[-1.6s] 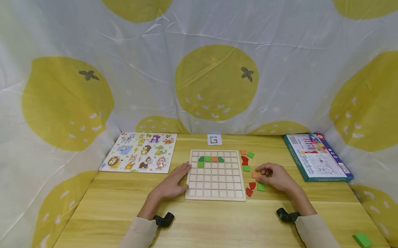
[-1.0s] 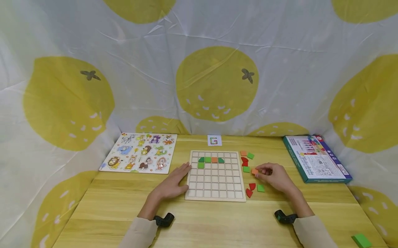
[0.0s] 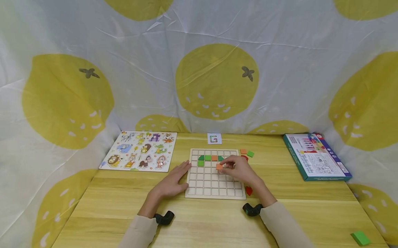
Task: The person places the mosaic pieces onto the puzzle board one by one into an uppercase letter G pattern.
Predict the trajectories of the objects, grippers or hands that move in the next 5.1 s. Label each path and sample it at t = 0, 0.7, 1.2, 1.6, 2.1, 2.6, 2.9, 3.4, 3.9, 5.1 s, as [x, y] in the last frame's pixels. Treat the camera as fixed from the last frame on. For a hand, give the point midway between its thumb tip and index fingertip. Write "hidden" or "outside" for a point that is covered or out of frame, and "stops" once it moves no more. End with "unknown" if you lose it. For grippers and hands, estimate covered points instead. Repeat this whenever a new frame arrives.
orange square tile: [220, 167] [203, 168] [200, 169] stops
right hand: [216, 169] [200, 170] [197, 170] [198, 170] [199, 170] [212, 167] [225, 163] [242, 159] [248, 155] [252, 158]

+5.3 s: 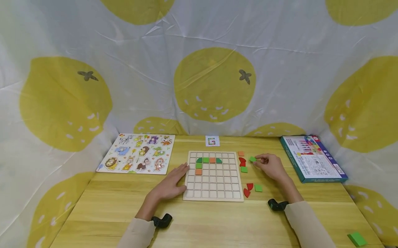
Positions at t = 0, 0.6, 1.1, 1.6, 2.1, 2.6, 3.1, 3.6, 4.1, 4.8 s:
green square tile: [252, 160] [245, 160] [230, 164] [216, 170] [203, 177] [199, 178] stops
right hand: [251, 161] [243, 163] [228, 167] [214, 172] [200, 178] [196, 180] [195, 180] [195, 180] [204, 178] [233, 171]

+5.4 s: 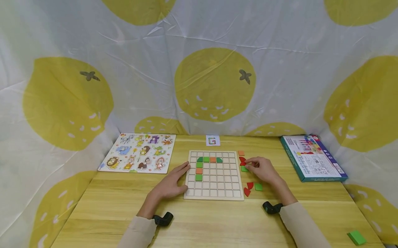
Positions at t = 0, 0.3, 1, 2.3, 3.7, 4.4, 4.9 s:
red quarter-circle tile: [243, 163] [248, 164] [255, 163] [251, 164] [215, 173] [200, 183] [199, 184]
right hand: [242, 165] [246, 165] [252, 166] [249, 166] [213, 177] [196, 186] [195, 186]

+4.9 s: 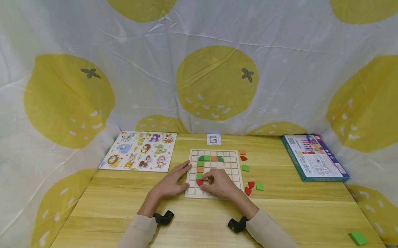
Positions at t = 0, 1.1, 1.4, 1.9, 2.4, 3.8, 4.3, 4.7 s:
green square tile: [245, 168] [245, 168] [245, 168] [245, 168] [245, 168] [246, 167] [240, 169] [233, 171]
right hand: [196, 185] [200, 182] [210, 178] [231, 171] [245, 170] [244, 170] [238, 171] [231, 174]

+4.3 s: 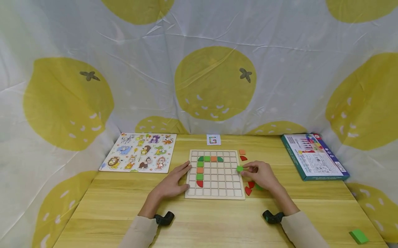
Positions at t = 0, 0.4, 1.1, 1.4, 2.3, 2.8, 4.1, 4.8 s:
green square tile: [240, 169] [232, 171] [217, 177] [211, 180] [207, 184] stops
right hand: [238, 171] [231, 174] [215, 179] [208, 182] [205, 186] [204, 186] [242, 156] [244, 153]

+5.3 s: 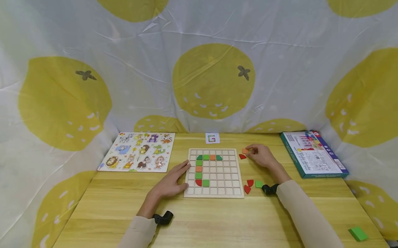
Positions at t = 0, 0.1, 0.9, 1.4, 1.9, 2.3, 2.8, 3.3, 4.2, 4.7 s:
orange square tile: [245, 151] [246, 151] [248, 157] [240, 161] [229, 169] [221, 176] [215, 182] stops
right hand: [243, 152] [243, 152] [245, 159] [237, 163] [225, 171] [218, 177] [213, 184] [210, 185] [214, 180] [226, 177]

